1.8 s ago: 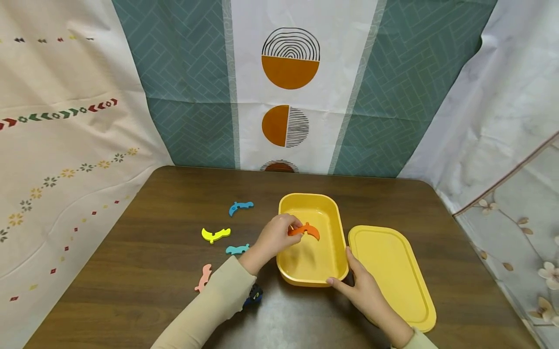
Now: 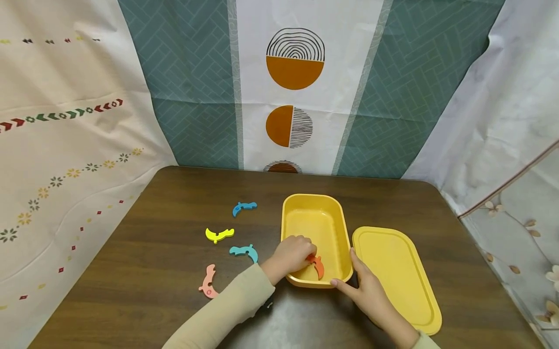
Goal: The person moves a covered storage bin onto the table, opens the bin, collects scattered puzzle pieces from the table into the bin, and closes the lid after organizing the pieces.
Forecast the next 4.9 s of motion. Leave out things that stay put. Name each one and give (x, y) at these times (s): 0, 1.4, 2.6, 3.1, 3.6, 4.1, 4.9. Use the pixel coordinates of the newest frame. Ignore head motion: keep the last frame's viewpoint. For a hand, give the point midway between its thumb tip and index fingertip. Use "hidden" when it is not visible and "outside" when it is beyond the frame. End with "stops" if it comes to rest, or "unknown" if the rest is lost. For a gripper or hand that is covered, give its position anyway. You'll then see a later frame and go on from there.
dark blue dinosaur puzzle piece: (248, 302) (248, 302) (248, 302) (248, 302) (246, 297) (247, 295) (247, 289)
left hand: (309, 261) (312, 258) (287, 250) (261, 276) (250, 300) (246, 301) (243, 293)

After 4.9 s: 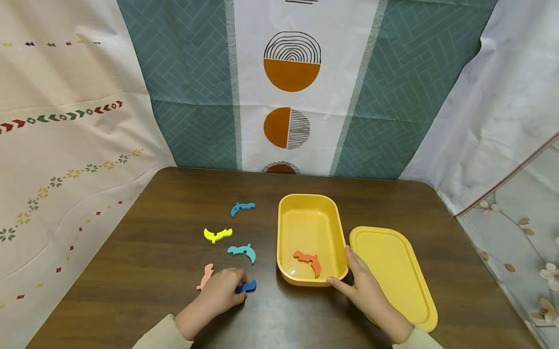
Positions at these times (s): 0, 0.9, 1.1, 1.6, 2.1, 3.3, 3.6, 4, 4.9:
dark blue dinosaur puzzle piece: (245, 288) (252, 261) (254, 256) (270, 240) (292, 233) (314, 239) (313, 241) (314, 243) (310, 245)
left hand: (241, 292) (250, 264) (252, 258) (271, 242) (294, 236) (314, 242) (314, 244) (314, 246) (314, 235)

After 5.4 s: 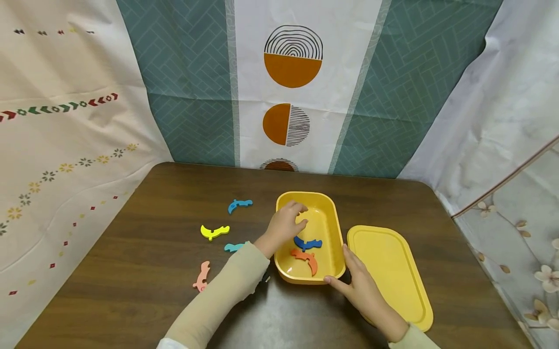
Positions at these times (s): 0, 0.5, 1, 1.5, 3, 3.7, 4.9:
sky blue dinosaur puzzle piece: (239, 204) (239, 204) (239, 204) (239, 204) (240, 204) (243, 206) (272, 199)
left hand: (305, 217) (280, 195) (259, 195) (240, 197) (228, 209) (233, 213) (260, 199)

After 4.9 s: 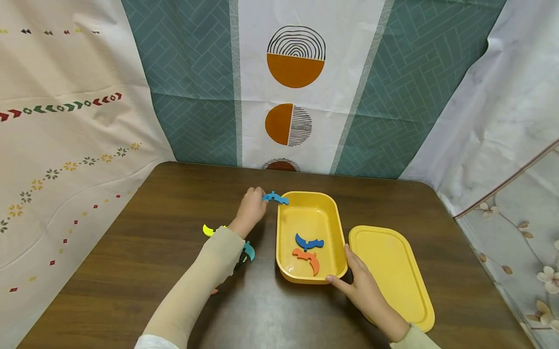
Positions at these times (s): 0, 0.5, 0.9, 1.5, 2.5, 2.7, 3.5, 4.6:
sky blue dinosaur puzzle piece: (275, 198) (286, 198) (297, 203) (308, 212) (311, 226) stops
left hand: (263, 199) (274, 199) (285, 203) (296, 212) (300, 218) (299, 219) (302, 219) (276, 211)

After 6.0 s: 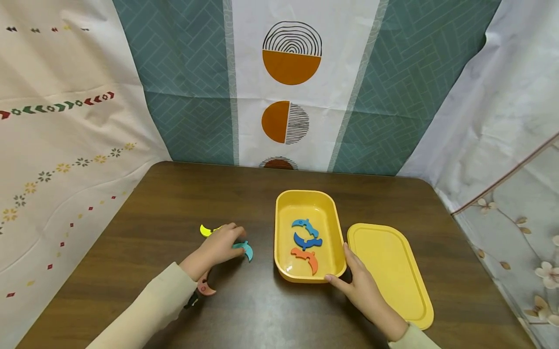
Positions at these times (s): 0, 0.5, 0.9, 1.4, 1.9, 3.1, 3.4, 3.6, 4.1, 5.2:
turquoise dinosaur puzzle piece: (243, 247) (243, 247) (243, 248) (248, 251) (248, 247) (272, 223) (280, 217) (286, 213) (298, 211) (309, 226)
left hand: (242, 246) (239, 252) (239, 252) (241, 254) (241, 251) (265, 228) (273, 221) (278, 218) (291, 216) (302, 228)

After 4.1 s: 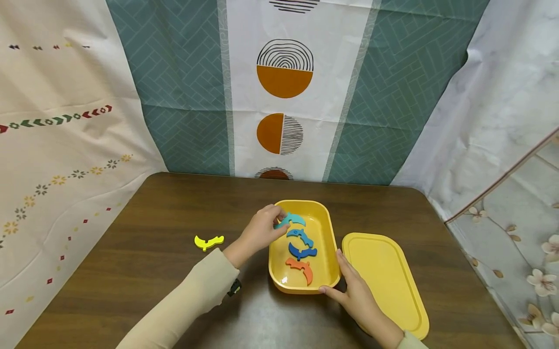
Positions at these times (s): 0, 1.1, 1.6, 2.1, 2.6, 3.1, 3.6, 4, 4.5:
turquoise dinosaur puzzle piece: (291, 219) (302, 234) (303, 239) (303, 242) stops
left hand: (285, 225) (296, 237) (296, 244) (297, 245) (299, 240) (297, 234) (287, 227) (279, 224) (264, 227)

